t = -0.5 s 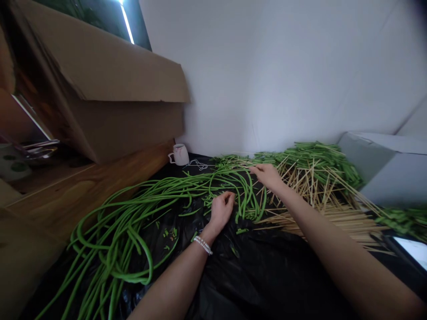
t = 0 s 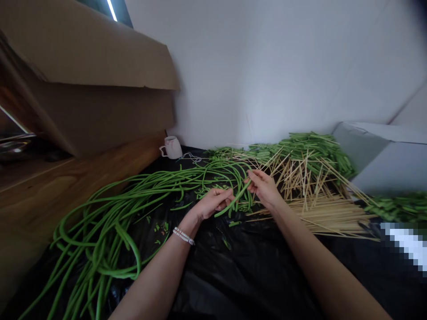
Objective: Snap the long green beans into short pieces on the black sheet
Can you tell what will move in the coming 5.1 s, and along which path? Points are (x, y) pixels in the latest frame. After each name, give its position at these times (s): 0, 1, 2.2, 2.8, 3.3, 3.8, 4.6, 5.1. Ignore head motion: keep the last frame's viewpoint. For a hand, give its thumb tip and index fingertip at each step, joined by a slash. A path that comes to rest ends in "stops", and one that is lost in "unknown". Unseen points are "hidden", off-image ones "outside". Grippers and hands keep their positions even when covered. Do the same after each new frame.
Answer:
long green bean: (247, 182) (253, 176) (251, 180) (254, 180) (259, 185) stops
left hand: (234, 190)/(236, 202) (242, 207)/(241, 212) (239, 193)/(237, 203) (244, 205)/(242, 209) (234, 192)/(233, 194) (235, 190)/(233, 197) (234, 196)/(237, 191) (229, 186)/(231, 187)
right hand: (248, 171)/(248, 172) (245, 188)/(249, 194) (239, 195)/(236, 195) (247, 188)/(247, 194) (243, 193)/(242, 190) (238, 196)/(237, 192) (233, 202)/(231, 199) (250, 187)/(246, 191)

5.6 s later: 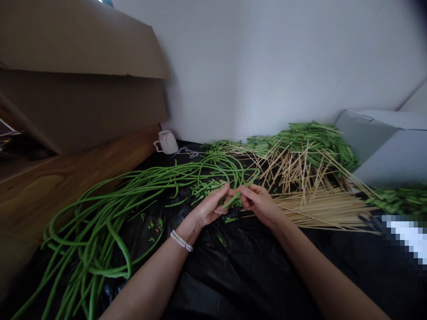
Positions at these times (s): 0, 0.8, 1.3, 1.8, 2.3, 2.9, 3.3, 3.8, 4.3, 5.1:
long green bean: (254, 178) (255, 185) (255, 185) (249, 181) (258, 179) (258, 182) (254, 182) (251, 179) (265, 185) (262, 185)
left hand: (229, 185)/(236, 197) (225, 184)/(224, 188) (233, 189)/(232, 198) (241, 202)/(238, 205) (233, 190)/(230, 193) (225, 182)/(224, 189) (230, 185)/(231, 194) (240, 199)/(237, 203) (232, 187)/(227, 192) (235, 190)/(233, 196)
right hand: (241, 187)/(242, 196) (233, 195)/(234, 194) (237, 193)/(237, 197) (241, 187)/(242, 190) (239, 189)/(238, 186) (236, 191)/(233, 189) (238, 191)/(237, 195) (241, 187)/(242, 191) (235, 192)/(236, 191) (239, 188)/(239, 188)

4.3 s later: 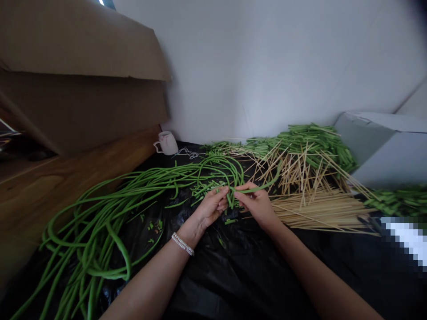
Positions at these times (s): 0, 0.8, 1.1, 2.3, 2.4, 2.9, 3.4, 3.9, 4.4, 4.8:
long green bean: (264, 187) (261, 186) (255, 183) (272, 202) (268, 194) (262, 187) (251, 184) (261, 193) (252, 191) (249, 187)
handful of short green bean pieces: hidden hidden hidden (218, 196) (214, 196) (218, 212) (217, 211) (216, 208) (213, 197) (216, 210)
left hand: (232, 188)/(227, 193) (235, 191)/(233, 198) (237, 197)/(238, 203) (221, 182)/(219, 188) (218, 181)/(219, 186) (235, 197)/(233, 200) (235, 197)/(234, 204) (232, 192)/(227, 195) (221, 183)/(220, 189) (234, 195)/(232, 197)
right hand: (234, 193)/(236, 192) (239, 189)/(239, 189) (244, 186)/(243, 188) (228, 198)/(229, 197) (232, 195)/(233, 197) (234, 195)/(238, 197) (244, 186)/(244, 188) (237, 192)/(237, 190) (232, 194)/(232, 196) (238, 190)/(238, 191)

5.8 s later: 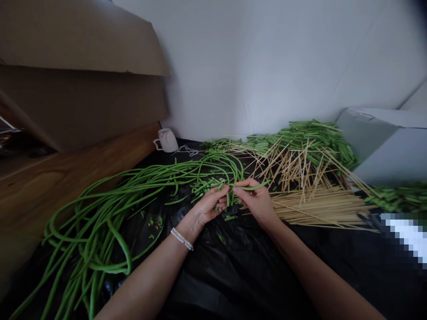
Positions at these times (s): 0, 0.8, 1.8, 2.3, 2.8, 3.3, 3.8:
long green bean: (248, 188) (237, 189) (234, 188) (223, 196) (233, 193) (236, 195) hidden
handful of short green bean pieces: (217, 205) (216, 208) (215, 200) (213, 199) (217, 209) (219, 210) (213, 197)
left hand: (232, 188)/(227, 193) (234, 195)/(231, 198) (230, 187)/(226, 189) (225, 180)/(223, 186) (237, 192)/(233, 202) (234, 193)/(230, 203) (221, 182)/(220, 183)
right hand: (233, 190)/(235, 188) (239, 185)/(239, 186) (238, 186)/(240, 187) (230, 195)/(223, 193) (238, 196)/(233, 201) (236, 189)/(240, 202) (237, 189)/(237, 194)

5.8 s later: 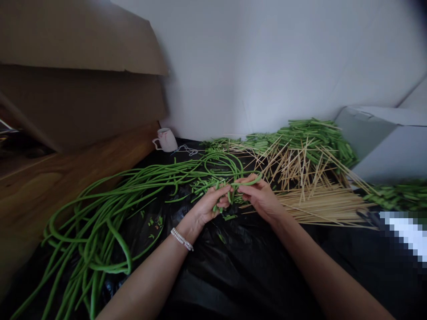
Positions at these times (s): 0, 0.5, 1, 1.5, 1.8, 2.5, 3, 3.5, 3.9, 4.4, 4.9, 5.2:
long green bean: (257, 176) (256, 180) (251, 176) (247, 176) (255, 173) (248, 177) (247, 176) (265, 179) (261, 180) (253, 174) (258, 174) (256, 179)
left hand: (233, 187)/(230, 191) (227, 190)/(220, 197) (236, 197)/(232, 203) (240, 200)/(239, 206) (235, 188)/(229, 195) (236, 189)/(233, 197) (240, 201)/(238, 207) (226, 183)/(226, 187) (231, 186)/(232, 193) (236, 197)/(239, 202) (233, 187)/(231, 192) (227, 182)/(228, 186)
right hand: (239, 188)/(244, 186) (245, 186)/(246, 187) (236, 195)/(237, 194) (241, 185)/(241, 188) (241, 185)/(242, 184) (232, 196)/(233, 194) (242, 183)/(242, 187) (236, 189)/(235, 187) (234, 193)/(234, 193) (244, 182)/(245, 187) (243, 183)/(238, 182) (235, 189)/(230, 183)

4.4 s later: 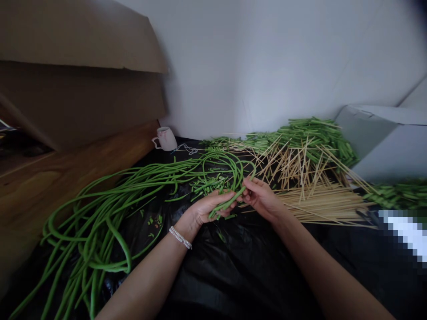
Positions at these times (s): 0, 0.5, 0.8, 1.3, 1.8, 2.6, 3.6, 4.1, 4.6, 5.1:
long green bean: (253, 172) (258, 173) (256, 178) (252, 176) (244, 176) (240, 177) (230, 180) (242, 178) (263, 189) (253, 182)
handful of short green bean pieces: (216, 212) (218, 203) (218, 199) (216, 206) (218, 210) (213, 195) (216, 204) (218, 211) (215, 198) (217, 207)
left hand: (236, 196)/(239, 201) (233, 186)/(231, 191) (227, 181)/(228, 185) (230, 185)/(230, 192) (236, 195)/(235, 203) (222, 181)/(221, 184) (231, 188)/(230, 194) (237, 201)/(236, 203) (225, 182)/(223, 186) (233, 193)/(235, 197)
right hand: (244, 181)/(245, 186) (243, 181)/(238, 181) (235, 188)/(230, 182) (235, 188)/(233, 191) (242, 182)/(240, 186) (229, 193)/(229, 197) (232, 188)/(235, 201) (240, 182)/(242, 187) (232, 190)/(236, 192) (232, 191)/(235, 192)

